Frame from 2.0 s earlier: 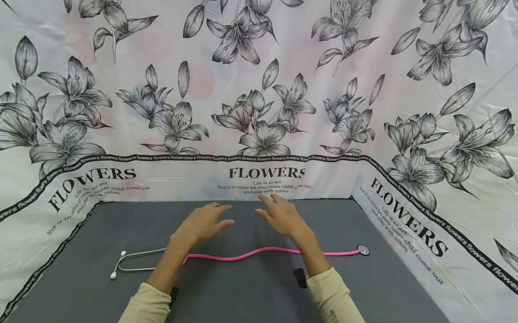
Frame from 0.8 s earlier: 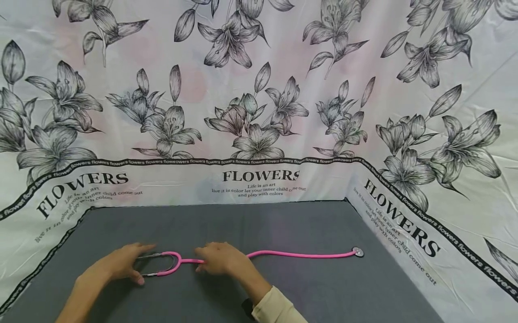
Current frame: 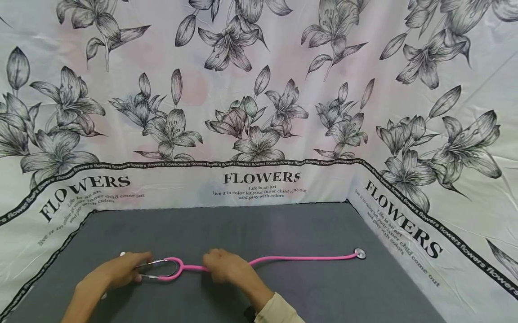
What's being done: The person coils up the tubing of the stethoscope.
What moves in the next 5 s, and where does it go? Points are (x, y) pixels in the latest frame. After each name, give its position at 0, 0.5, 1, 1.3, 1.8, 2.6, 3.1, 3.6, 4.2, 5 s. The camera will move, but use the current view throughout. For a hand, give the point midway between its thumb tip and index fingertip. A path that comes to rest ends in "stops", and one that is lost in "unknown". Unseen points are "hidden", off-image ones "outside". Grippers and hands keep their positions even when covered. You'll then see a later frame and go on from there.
pink stethoscope: (235, 266) (233, 235) (258, 191) (262, 185) (266, 183) (264, 186) (254, 196) (244, 205) (242, 206) (247, 207)
left hand: (155, 269) (173, 236) (205, 198) (215, 190) (221, 188) (219, 193) (221, 193) (236, 201) (243, 204) (241, 206)
right hand: (220, 268) (239, 235) (266, 191) (272, 184) (282, 183) (283, 186) (265, 194) (246, 201) (247, 195) (254, 191)

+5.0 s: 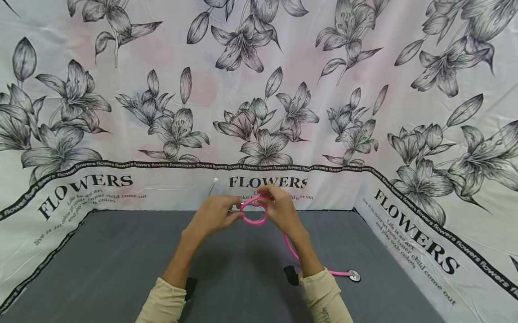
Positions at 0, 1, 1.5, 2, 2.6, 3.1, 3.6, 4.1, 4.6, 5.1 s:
pink stethoscope: (254, 212) (253, 202) (250, 198) (245, 196) (241, 195) (242, 197) (257, 200) (263, 204) (264, 207) (268, 210)
left hand: (248, 211) (247, 196) (243, 191) (240, 189) (236, 188) (240, 192) (254, 201) (260, 202) (262, 207) (266, 211)
right hand: (262, 196) (251, 202) (242, 207) (237, 213) (238, 235) (249, 209) (264, 191) (272, 187) (273, 187) (280, 188)

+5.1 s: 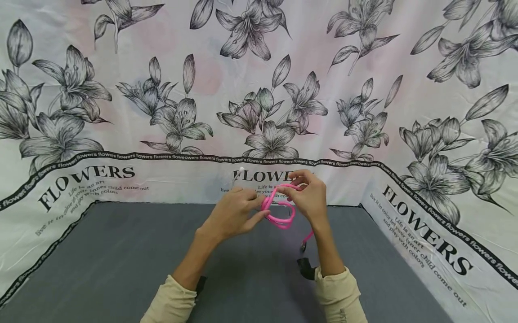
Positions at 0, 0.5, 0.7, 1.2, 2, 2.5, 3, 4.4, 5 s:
pink stethoscope: (274, 206) (269, 198) (264, 192) (257, 187) (247, 180) (245, 182) (252, 189) (263, 202) (269, 210)
left hand: (271, 207) (266, 196) (261, 189) (253, 183) (242, 176) (241, 179) (251, 190) (263, 208) (266, 210)
right hand: (286, 183) (279, 191) (275, 195) (260, 200) (250, 207) (249, 213) (260, 197) (277, 190) (275, 194)

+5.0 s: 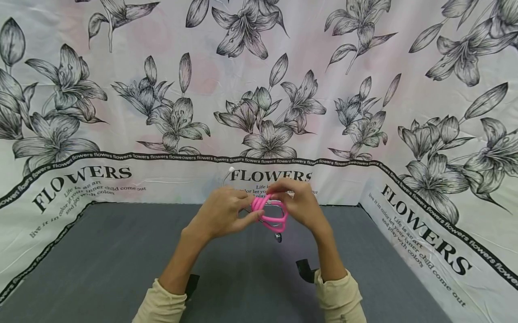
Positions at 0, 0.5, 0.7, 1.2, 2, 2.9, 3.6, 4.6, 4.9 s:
pink stethoscope: (266, 210) (268, 207) (266, 201) (258, 191) (247, 181) (244, 189) (242, 199) (254, 213) (258, 216)
left hand: (263, 211) (265, 206) (263, 202) (255, 193) (242, 184) (241, 198) (239, 206) (255, 220) (257, 224)
right hand: (273, 194) (274, 195) (272, 194) (261, 198) (249, 212) (260, 203) (255, 199) (267, 198) (269, 198)

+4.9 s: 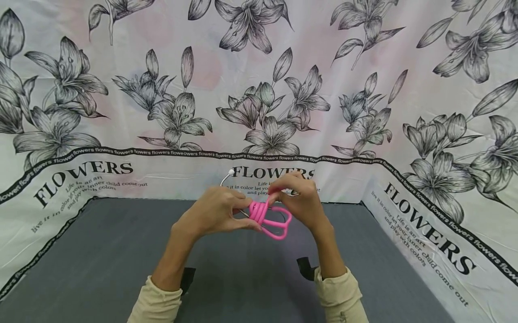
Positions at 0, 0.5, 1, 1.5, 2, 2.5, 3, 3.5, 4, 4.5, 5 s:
pink stethoscope: (261, 214) (258, 201) (249, 181) (240, 172) (242, 173) (254, 182) (257, 182) (260, 184) (256, 183) (255, 182) (263, 189)
left hand: (260, 222) (261, 210) (243, 197) (239, 187) (241, 188) (254, 191) (256, 189) (260, 191) (257, 191) (257, 190) (264, 195)
right hand: (273, 196) (268, 193) (254, 198) (254, 185) (261, 184) (270, 176) (280, 176) (276, 174) (276, 173) (279, 175) (285, 178)

